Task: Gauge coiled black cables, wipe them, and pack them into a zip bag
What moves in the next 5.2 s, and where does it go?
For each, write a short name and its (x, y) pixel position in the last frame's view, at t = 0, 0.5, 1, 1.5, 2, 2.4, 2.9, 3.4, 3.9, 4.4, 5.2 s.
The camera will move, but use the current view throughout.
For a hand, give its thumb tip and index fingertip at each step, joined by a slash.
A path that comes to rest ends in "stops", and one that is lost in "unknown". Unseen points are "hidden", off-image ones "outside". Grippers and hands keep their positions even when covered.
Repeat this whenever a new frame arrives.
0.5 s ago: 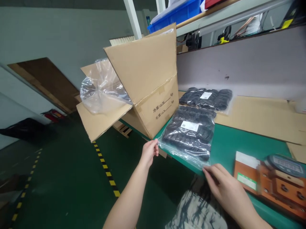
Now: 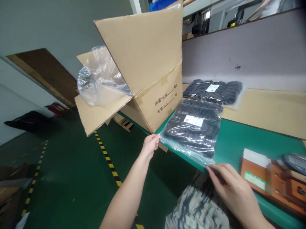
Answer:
right hand: (209, 171)/(209, 168) (211, 171)/(210, 169) (212, 170)/(210, 169) (213, 170)/(211, 169) (213, 170)/(210, 169) (214, 169)/(211, 168) (215, 169)/(211, 168) stops

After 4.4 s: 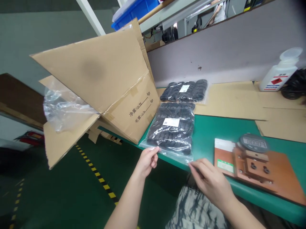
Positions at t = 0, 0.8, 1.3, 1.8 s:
left hand: (159, 147)/(161, 149) (162, 148)/(163, 151) (161, 148)/(163, 149) (162, 157)/(160, 163)
right hand: (192, 166)/(190, 166) (193, 166)/(190, 165) (194, 166)/(190, 167) (188, 173)/(185, 183)

